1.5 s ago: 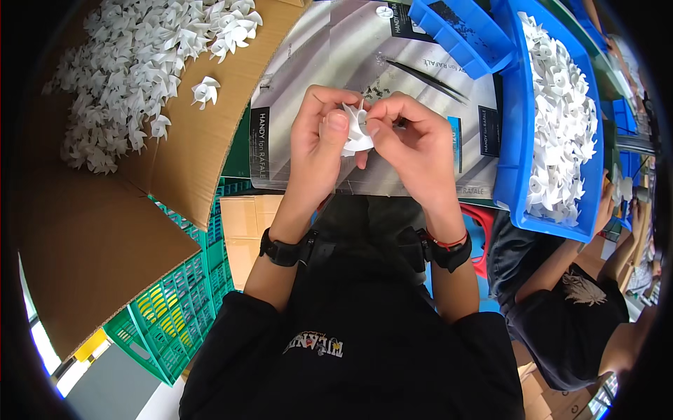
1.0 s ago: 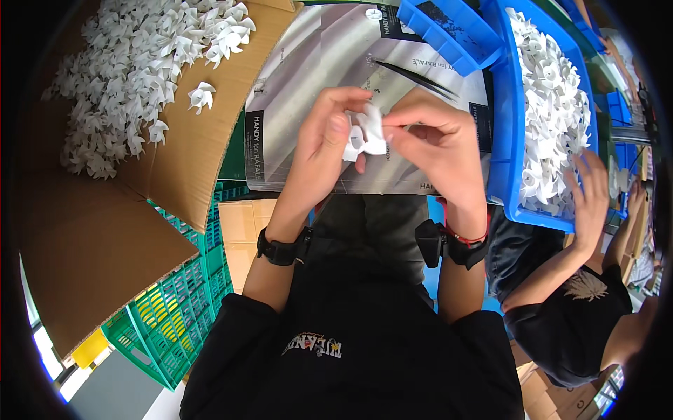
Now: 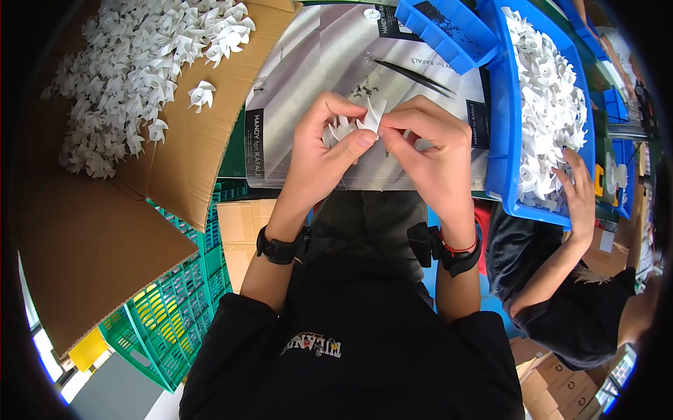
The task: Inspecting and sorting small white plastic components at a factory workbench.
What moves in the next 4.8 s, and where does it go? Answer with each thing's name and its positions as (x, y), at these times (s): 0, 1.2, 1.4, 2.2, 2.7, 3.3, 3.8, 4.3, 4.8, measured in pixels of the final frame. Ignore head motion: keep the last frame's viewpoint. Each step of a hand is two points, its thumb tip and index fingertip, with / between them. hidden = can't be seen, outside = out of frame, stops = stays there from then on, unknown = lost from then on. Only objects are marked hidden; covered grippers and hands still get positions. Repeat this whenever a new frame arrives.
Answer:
bunch of white plastic fan impellers: (352, 124) (324, 116) (328, 125) (343, 133) (350, 135) (333, 110) (343, 97) (350, 97) (352, 98)
left hand: (375, 132)/(366, 115) (303, 91)/(329, 77) (312, 95)/(340, 76) (337, 100)/(368, 82) (348, 106)/(371, 81) (323, 98)/(336, 76) (333, 94)/(335, 67) (342, 99)/(345, 68) (341, 100)/(347, 71)
right hand: (388, 131)/(384, 122) (393, 96)/(394, 89) (393, 97)/(394, 92) (361, 131)/(359, 125) (371, 132)/(366, 122) (391, 83)/(392, 80) (390, 91)/(392, 87) (392, 94)/(392, 89) (395, 102)/(393, 98)

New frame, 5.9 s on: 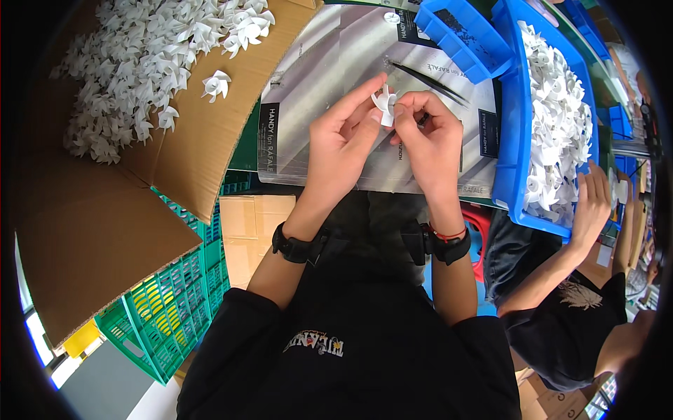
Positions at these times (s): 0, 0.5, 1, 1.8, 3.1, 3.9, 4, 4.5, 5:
bunch of white plastic fan impellers: (385, 107) (396, 118) hidden hidden hidden hidden hidden hidden hidden
bunch of white plastic fan impellers: hidden hidden hidden (187, 30) (350, 136) (362, 139) (357, 139) (333, 122) (338, 125)
left hand: (381, 112)/(386, 78) (395, 128)/(401, 93) (203, 35)/(204, 7) (168, 33)/(181, 13) (358, 134)/(362, 105) (382, 142)/(381, 109) (366, 122)/(375, 97) (305, 101)/(326, 79) (333, 134)/(336, 76)
right hand: (397, 108)/(396, 105) (411, 123)/(408, 118) (438, 119)/(432, 110) (431, 128)/(426, 120) (380, 138)/(380, 129) (399, 147)/(392, 137) (411, 133)/(407, 127) (406, 101)/(404, 100) (401, 103)/(404, 98)

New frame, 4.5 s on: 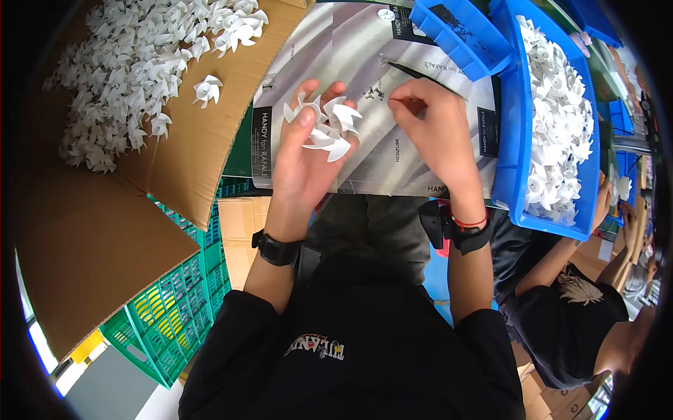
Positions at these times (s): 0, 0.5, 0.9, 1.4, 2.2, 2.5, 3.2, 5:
bunch of white plastic fan impellers: (326, 126) (332, 130) (331, 127) (335, 124) (337, 108) (332, 106) hidden (334, 116)
white plastic fan impeller: hidden (331, 155) (327, 155) (333, 158) (504, 151) hidden hidden hidden
left hand: (297, 106)/(318, 81) (326, 139)/(327, 79) (320, 145)/(323, 78) (335, 144)/(334, 79) (316, 104)/(333, 75) (308, 102)/(326, 73) unknown
right hand: (401, 101)/(399, 100) (396, 103)/(399, 98) (399, 106)/(398, 100) (353, 157)/(354, 151) (449, 153)/(443, 149) (397, 95)/(396, 93) (395, 99)/(397, 92) (396, 93)/(397, 89)

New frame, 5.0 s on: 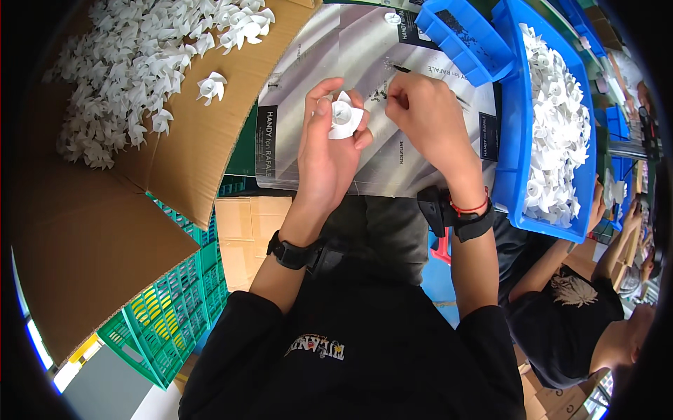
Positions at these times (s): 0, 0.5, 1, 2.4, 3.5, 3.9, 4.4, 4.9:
bunch of white plastic fan impellers: (343, 115) (372, 132) hidden hidden hidden hidden hidden hidden
bunch of white plastic fan impellers: hidden hidden hidden hidden (312, 107) (333, 123) (354, 133) (355, 133)
left hand: (320, 99)/(348, 79) (349, 105)/(380, 102) (381, 115)/(401, 120) (264, 40)/(249, 13) (269, 91)/(317, 65) (294, 102)/(347, 86) (340, 110)/(370, 102) (325, 106)/(371, 99)
right hand: (402, 96)/(402, 91) (383, 135)/(381, 126) (399, 146)/(397, 139) (434, 136)/(430, 129) (405, 97)/(404, 88) (409, 103)/(408, 100) (401, 140)/(398, 133) (382, 182)/(390, 172)

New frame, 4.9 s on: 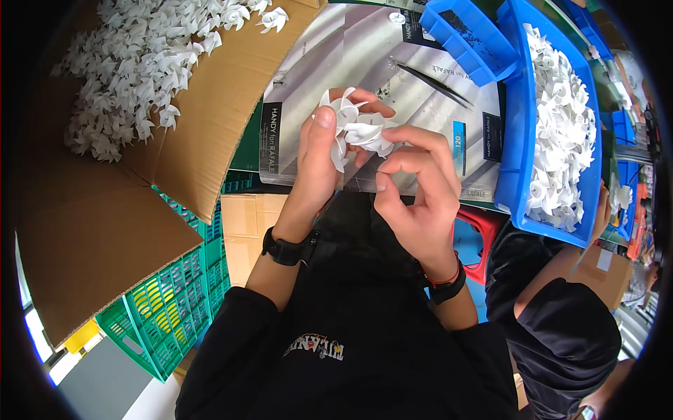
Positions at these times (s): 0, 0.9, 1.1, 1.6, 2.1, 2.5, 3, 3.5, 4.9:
bunch of white plastic fan impellers: (355, 130) (357, 122) (357, 120) (351, 122) (366, 121) (354, 124) (363, 124) (364, 124) (370, 125)
white plastic fan impeller: hidden hidden hidden hidden hidden hidden (383, 120) (389, 118) (404, 118)
left hand: (325, 103)/(372, 97) (328, 100)/(357, 84) (325, 96)/(354, 81) (316, 99)/(370, 83) (350, 110)/(379, 90) (331, 105)/(377, 84) (362, 121)/(384, 93) (367, 122)/(389, 98) (379, 129)/(385, 106)
right hand: (382, 179)/(390, 169) (367, 187)/(375, 181) (370, 189)/(378, 180) (357, 181)/(364, 172) (379, 180)/(385, 171) (397, 171)/(402, 161) (395, 135)/(400, 128) (398, 135)/(401, 127) (418, 131)/(420, 125)

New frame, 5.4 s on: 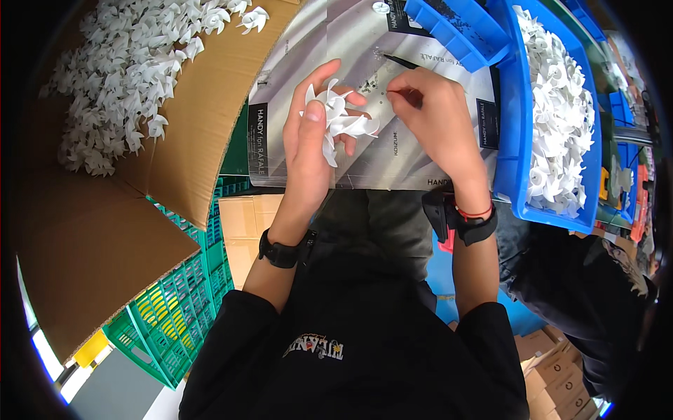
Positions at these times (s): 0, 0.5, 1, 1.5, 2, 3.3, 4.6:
bunch of white plastic fan impellers: (339, 121) (352, 126) (351, 126) (355, 119) (320, 119) (345, 141) (344, 111)
left hand: (311, 93)/(334, 67) (313, 100)/(355, 76) (324, 101)/(360, 77) (347, 108)/(365, 82) (312, 107)/(319, 70) (341, 110)/(370, 106) (336, 92)/(356, 79)
right hand: (402, 90)/(400, 93) (377, 114)/(373, 112) (366, 116)/(362, 108) (373, 120)/(368, 110) (403, 98)/(398, 96) (369, 140)/(365, 133) (395, 107)/(393, 107)

